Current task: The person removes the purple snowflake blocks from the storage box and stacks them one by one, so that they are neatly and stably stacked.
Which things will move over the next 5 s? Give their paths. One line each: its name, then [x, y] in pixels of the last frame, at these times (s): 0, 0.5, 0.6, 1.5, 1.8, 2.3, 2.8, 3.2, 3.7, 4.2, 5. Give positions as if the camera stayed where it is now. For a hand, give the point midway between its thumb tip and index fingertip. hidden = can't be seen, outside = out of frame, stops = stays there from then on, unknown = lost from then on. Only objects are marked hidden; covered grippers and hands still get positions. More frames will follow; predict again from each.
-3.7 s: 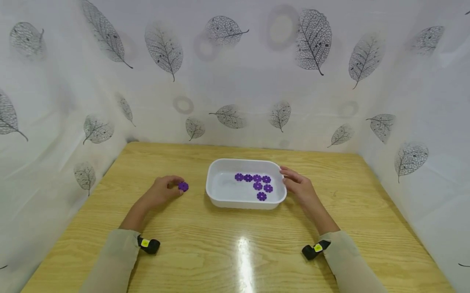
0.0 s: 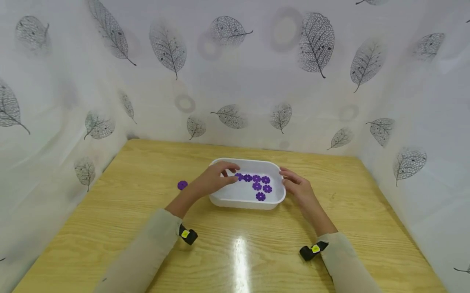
purple snowflake block: [261, 196] [261, 196] [261, 196] [261, 197] [261, 197] [260, 193] [259, 189] [259, 186] [250, 175] [224, 170] [187, 174]
left hand: [237, 175] [259, 187] [262, 191] [262, 198] [262, 198] [260, 195] [260, 192] [261, 190] [254, 179] [226, 172] [188, 175]

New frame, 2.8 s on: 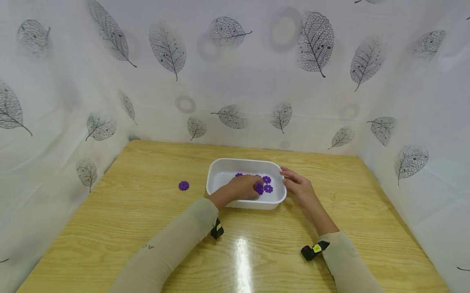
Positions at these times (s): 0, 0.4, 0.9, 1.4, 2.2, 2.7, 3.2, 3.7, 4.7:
purple snowflake block: [259, 189] [260, 186] [250, 175] [224, 170] [187, 175] [183, 182] stops
left hand: [261, 192] [262, 189] [254, 179] [227, 172] [188, 175] [184, 182] [184, 184] [184, 185] [198, 171]

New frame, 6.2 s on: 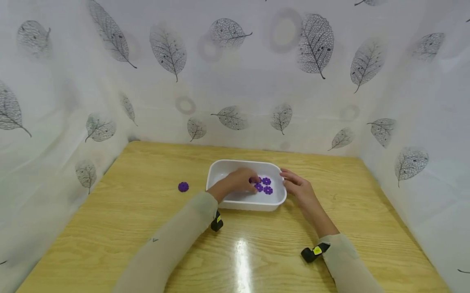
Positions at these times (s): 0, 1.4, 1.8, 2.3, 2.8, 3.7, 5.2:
purple snowflake block: [258, 188] [259, 186] [259, 187] [260, 181] [244, 174] [201, 174] [183, 185]
left hand: [258, 188] [260, 188] [260, 188] [261, 182] [244, 176] [203, 175] [183, 185]

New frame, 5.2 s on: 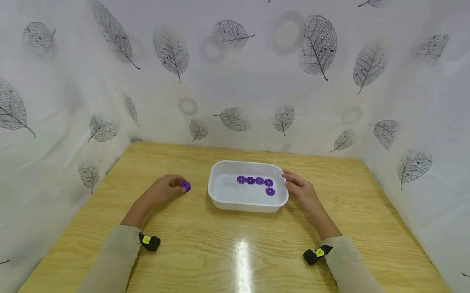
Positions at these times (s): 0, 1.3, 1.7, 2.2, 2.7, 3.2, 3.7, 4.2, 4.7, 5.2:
left hand: [185, 186] [192, 171] [216, 163] [242, 171] [243, 177] [242, 182] [242, 185] [243, 185] stops

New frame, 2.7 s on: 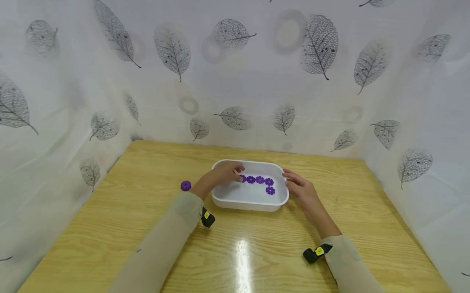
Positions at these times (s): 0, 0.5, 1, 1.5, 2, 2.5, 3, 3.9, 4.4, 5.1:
purple snowflake block: [243, 178] [243, 180] [242, 181] [243, 182] [245, 183] [246, 183] [248, 177] [233, 174] [217, 174] [193, 174]
left hand: [243, 176] [243, 181] [242, 184] [244, 184] [246, 184] [246, 185] [249, 180] [234, 175] [217, 176] [194, 174]

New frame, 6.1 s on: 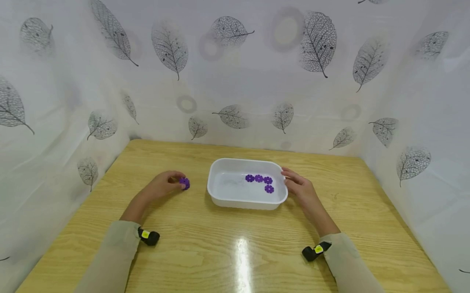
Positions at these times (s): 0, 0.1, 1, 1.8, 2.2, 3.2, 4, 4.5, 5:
left hand: [184, 182] [185, 182] [184, 184] [184, 183] [185, 174] [240, 164] [249, 172] [248, 177] [250, 182]

